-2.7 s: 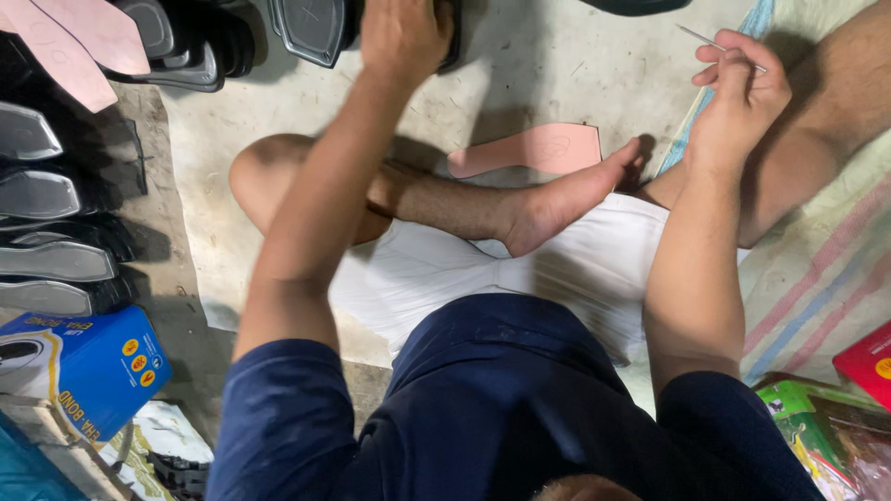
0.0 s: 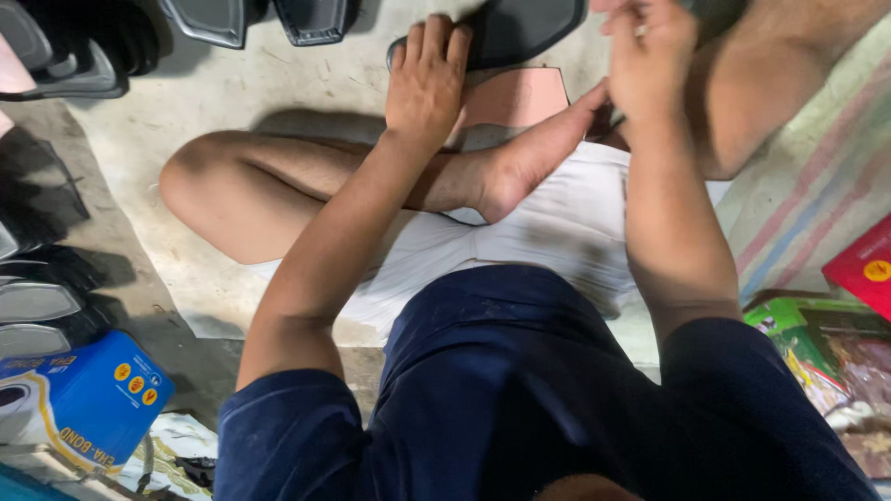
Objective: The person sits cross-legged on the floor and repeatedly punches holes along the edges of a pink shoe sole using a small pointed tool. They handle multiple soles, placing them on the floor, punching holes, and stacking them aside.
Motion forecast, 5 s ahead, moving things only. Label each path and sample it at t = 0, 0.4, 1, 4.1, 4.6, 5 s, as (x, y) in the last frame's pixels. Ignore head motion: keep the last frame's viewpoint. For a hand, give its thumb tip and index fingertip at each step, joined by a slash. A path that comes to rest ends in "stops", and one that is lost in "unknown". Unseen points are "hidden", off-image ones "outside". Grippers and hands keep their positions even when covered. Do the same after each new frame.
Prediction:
pink sole template: (504, 100) (503, 91) (496, 36) (470, 35) (434, 50) (460, 41)
black shoe sole: (501, 31) (412, 50) stops
left hand: (454, 88)/(458, 33) (458, 100)/(464, 62) (441, 45)/(449, 27) (409, 62)/(398, 29) (481, 103)/(481, 38) (469, 104)/(483, 38)
right hand: (628, 10)/(612, 5) (588, 15)/(575, 15) outside/(645, 7) unknown

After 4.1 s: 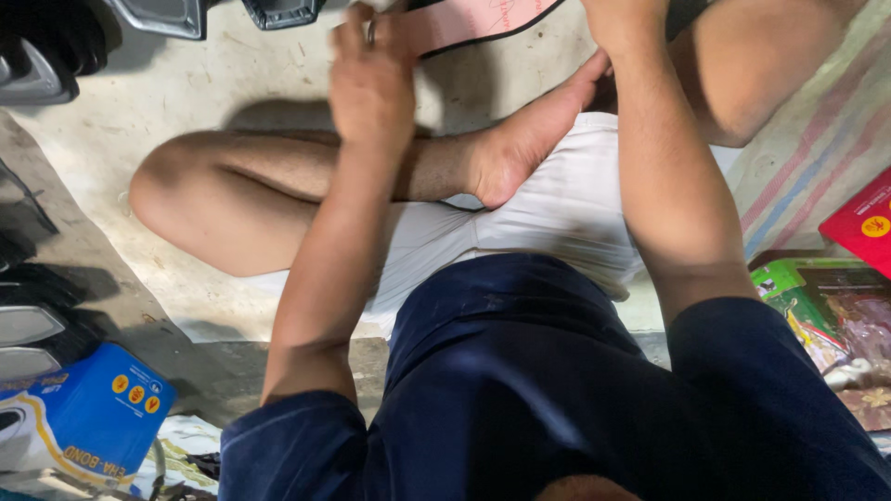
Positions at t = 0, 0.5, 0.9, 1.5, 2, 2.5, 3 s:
pink sole template: (473, 19) (425, 33) (452, 23) outside outside (428, 15) (441, 14)
thin pointed tool: hidden hidden hidden (338, 77) (341, 51) outside hidden
left hand: (402, 52)/(388, 14) (481, 89)/(480, 17) (469, 92)/(483, 17) (465, 83)/(453, 34) (462, 87)/(453, 36) (463, 84)/(478, 13) (462, 84)/(482, 16)

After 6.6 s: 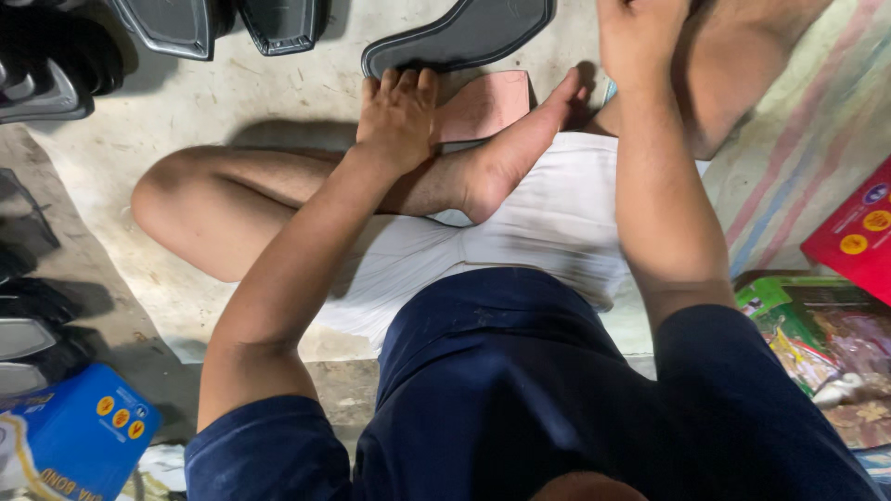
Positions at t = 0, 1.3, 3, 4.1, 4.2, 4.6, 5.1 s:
pink sole template: (471, 111) (471, 111) (471, 111) (541, 45) (533, 29) outside (558, 23)
black shoe sole: (462, 36) outside hidden hidden hidden hidden hidden
black shoe sole: hidden outside outside (518, 43) stops
left hand: (425, 127)/(425, 71) outside (444, 77)/(417, 23) (516, 64)/(521, 30) (521, 59)/(517, 33) (471, 32)/(460, 1) (499, 82)/outside
right hand: outside outside outside (585, 17)/outside (594, 10)/(580, 7) outside outside

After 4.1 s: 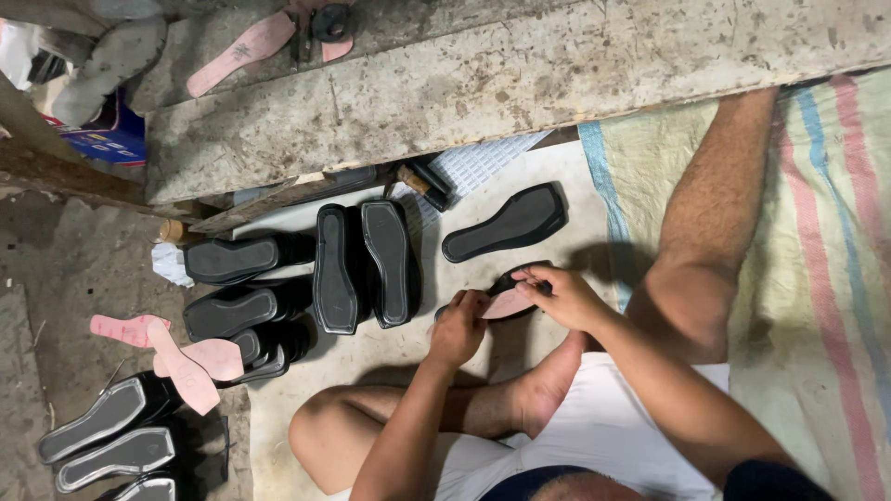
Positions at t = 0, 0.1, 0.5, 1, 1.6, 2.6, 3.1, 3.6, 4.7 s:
pink sole template: (508, 302) (500, 293) (551, 252) (523, 285) (466, 290) (512, 288) (520, 276) (496, 290) (506, 289)
black shoe sole: (512, 289) (512, 289) (512, 289) (512, 289) (512, 289) (512, 289) (475, 305) (482, 285) (491, 295)
left hand: (483, 318)/(483, 298) (484, 315)/(481, 299) (454, 301)/(446, 285) (477, 329)/(434, 283) (460, 317)/(426, 280) (480, 323)/(468, 286) (436, 327)/(419, 303) (431, 318)/(425, 310) (448, 321)/(441, 298)
right hand: (523, 287)/(520, 274) (529, 282)/(525, 279) (602, 244)/(610, 225) (583, 258)/(587, 262) (539, 276)/(536, 279) (559, 266)/(552, 266) (567, 247)/(570, 243) (535, 261)/(538, 255) (559, 264)/(570, 265)

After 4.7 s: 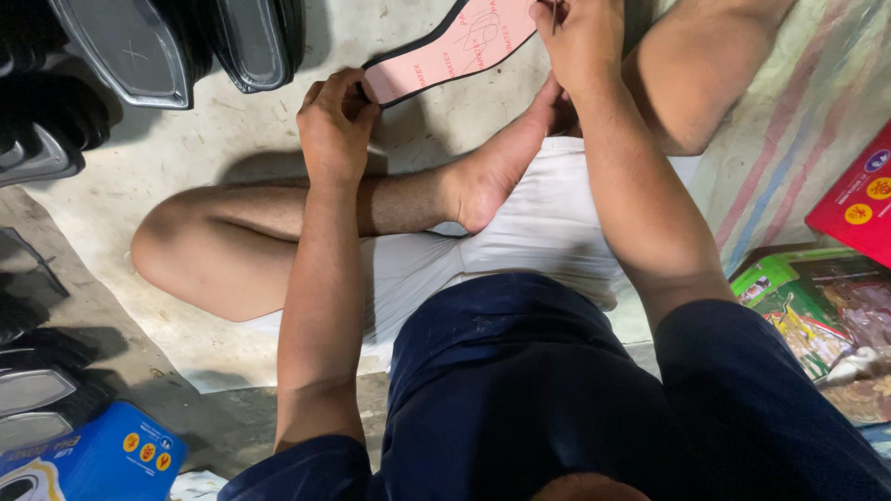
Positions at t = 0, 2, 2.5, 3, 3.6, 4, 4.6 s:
pink sole template: (452, 52) (443, 53) (448, 50) (430, 57) (463, 12) (465, 10) (419, 53)
thin pointed tool: (554, 14) hidden hidden hidden (345, 104) (351, 91) (417, 30)
left hand: (373, 110)/(360, 72) (477, 129)/(475, 57) (479, 125)/(478, 56) (467, 120)/(465, 54) (456, 112)/(453, 74) (458, 113)/(453, 71) (470, 116)/(461, 52)

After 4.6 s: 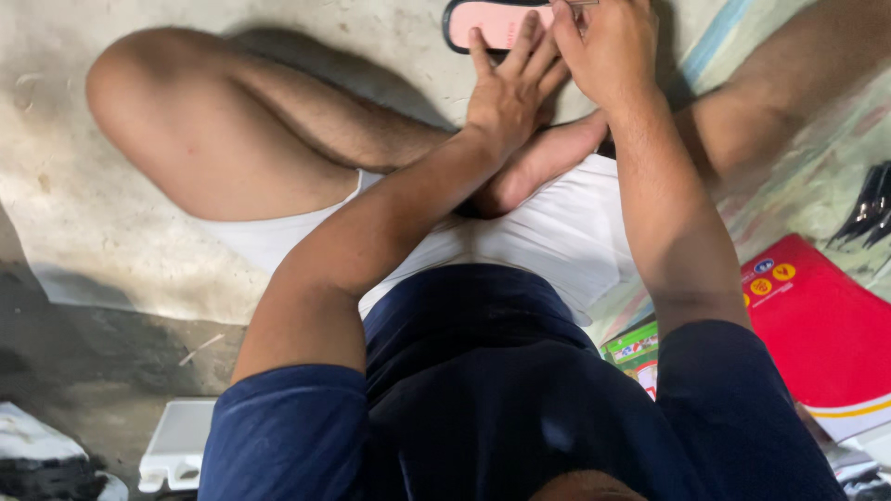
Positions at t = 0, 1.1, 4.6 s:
pink sole template: (536, 25) (557, 33) (547, 104)
black shoe sole: (529, 42) (529, 42) (599, 39)
left hand: (547, 110)/(575, 48) (550, 115)/(588, 49) (536, 56)/(560, 6)
right hand: (564, 9)/(576, 8) (677, 19)/(683, 53) (681, 39)/(684, 54)

